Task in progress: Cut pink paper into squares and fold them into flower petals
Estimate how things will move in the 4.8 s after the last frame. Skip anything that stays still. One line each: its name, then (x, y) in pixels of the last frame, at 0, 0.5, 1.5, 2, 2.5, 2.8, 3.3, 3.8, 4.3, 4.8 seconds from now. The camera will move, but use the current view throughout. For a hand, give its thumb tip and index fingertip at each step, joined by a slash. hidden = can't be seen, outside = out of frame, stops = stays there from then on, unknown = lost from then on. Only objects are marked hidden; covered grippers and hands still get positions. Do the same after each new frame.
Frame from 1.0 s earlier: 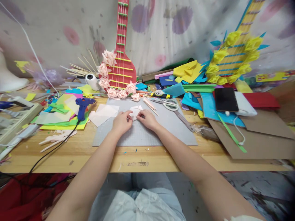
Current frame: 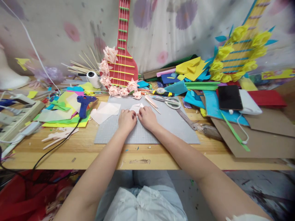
left hand: (135, 116)/(136, 116) (133, 117)/(136, 116) (134, 119)/(134, 112) (131, 121)/(137, 114) (133, 117)/(137, 113) (126, 121)/(133, 114) (133, 117)/(134, 117) (135, 114)/(135, 115) stops
right hand: (138, 114)/(139, 114) (144, 115)/(140, 112) (145, 116)/(139, 116) (146, 116)/(143, 114) (138, 121)/(139, 119) (137, 122)/(139, 118) (137, 121)/(138, 118) (138, 121)/(137, 118) stops

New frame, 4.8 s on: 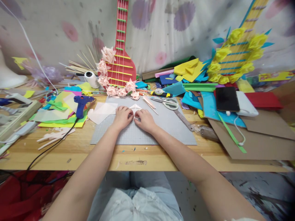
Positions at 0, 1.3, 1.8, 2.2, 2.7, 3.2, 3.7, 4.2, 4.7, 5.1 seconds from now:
left hand: (133, 116)/(133, 115) (130, 115)/(132, 115) (123, 114)/(131, 106) (134, 108)/(134, 103) (132, 109)/(130, 100) (138, 104)/(134, 102) (128, 107)/(126, 103) (127, 113)/(130, 109) (126, 117)/(131, 114) (127, 117)/(129, 115)
right hand: (135, 119)/(135, 117) (135, 119)/(135, 117) (133, 121)/(135, 117) (135, 121)/(135, 117) (139, 118)/(137, 118) (139, 119)/(137, 115) (136, 120)/(137, 112) (142, 114)/(138, 113) (142, 115)/(138, 112) (139, 117)/(138, 117)

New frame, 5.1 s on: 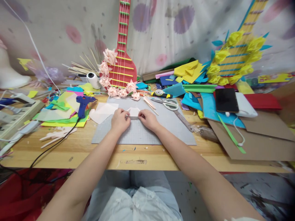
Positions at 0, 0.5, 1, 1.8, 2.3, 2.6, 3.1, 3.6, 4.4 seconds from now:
left hand: (128, 117)/(130, 116) (130, 114)/(129, 115) (129, 114)/(128, 116) (129, 114)/(128, 116) (130, 114)/(128, 114) (132, 114)/(131, 114) (129, 115)/(130, 115) (124, 117)/(130, 116) (128, 107)/(129, 103)
right hand: (139, 117)/(138, 117) (139, 115)/(139, 113) (139, 115)/(140, 113) (138, 115)/(139, 113) (138, 115)/(138, 114) (136, 114)/(137, 114) (139, 116)/(138, 114) (140, 117)/(137, 117) (147, 113)/(145, 110)

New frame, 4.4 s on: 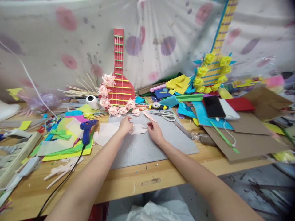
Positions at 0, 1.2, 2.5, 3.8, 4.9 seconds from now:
left hand: (131, 124)/(131, 120) (137, 127)/(134, 123) (130, 127)/(129, 124) (132, 131)/(133, 121) (134, 128)/(131, 121)
right hand: (150, 128)/(147, 125) (147, 129)/(144, 125) (169, 95)/(167, 93) (142, 129)/(140, 126) (143, 126)/(141, 123)

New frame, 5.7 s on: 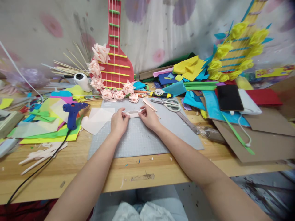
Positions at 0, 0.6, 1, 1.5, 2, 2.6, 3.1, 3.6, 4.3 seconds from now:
left hand: (128, 116)/(126, 109) (127, 116)/(123, 108) (127, 115)/(122, 107) (128, 115)/(130, 116) (130, 116)/(130, 115) (122, 117)/(124, 110) (130, 112)/(127, 108) (132, 114)/(134, 113) (133, 118)/(134, 116)

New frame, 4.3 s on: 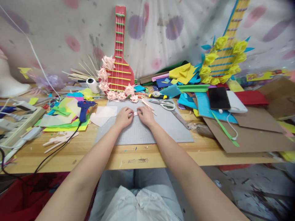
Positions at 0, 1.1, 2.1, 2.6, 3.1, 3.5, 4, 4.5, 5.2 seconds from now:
pale pink paper square: (136, 113) (129, 110) (125, 112) (126, 114) (126, 114) (129, 114) (132, 116) stops
left hand: (133, 115)/(134, 114) (130, 110)/(131, 112) (131, 113)/(130, 112) (126, 112)/(126, 111) (129, 113)/(128, 112) (124, 111)/(123, 112) (129, 113)/(126, 109) (135, 117)/(136, 117) (128, 117)/(128, 118)
right hand: (138, 112)/(136, 110) (132, 115)/(134, 113) (130, 114)/(132, 117) (133, 115)/(134, 117) (130, 116)/(131, 118) (133, 117)/(134, 119) (135, 117)/(137, 118) (136, 117)/(136, 118) (141, 115)/(140, 116)

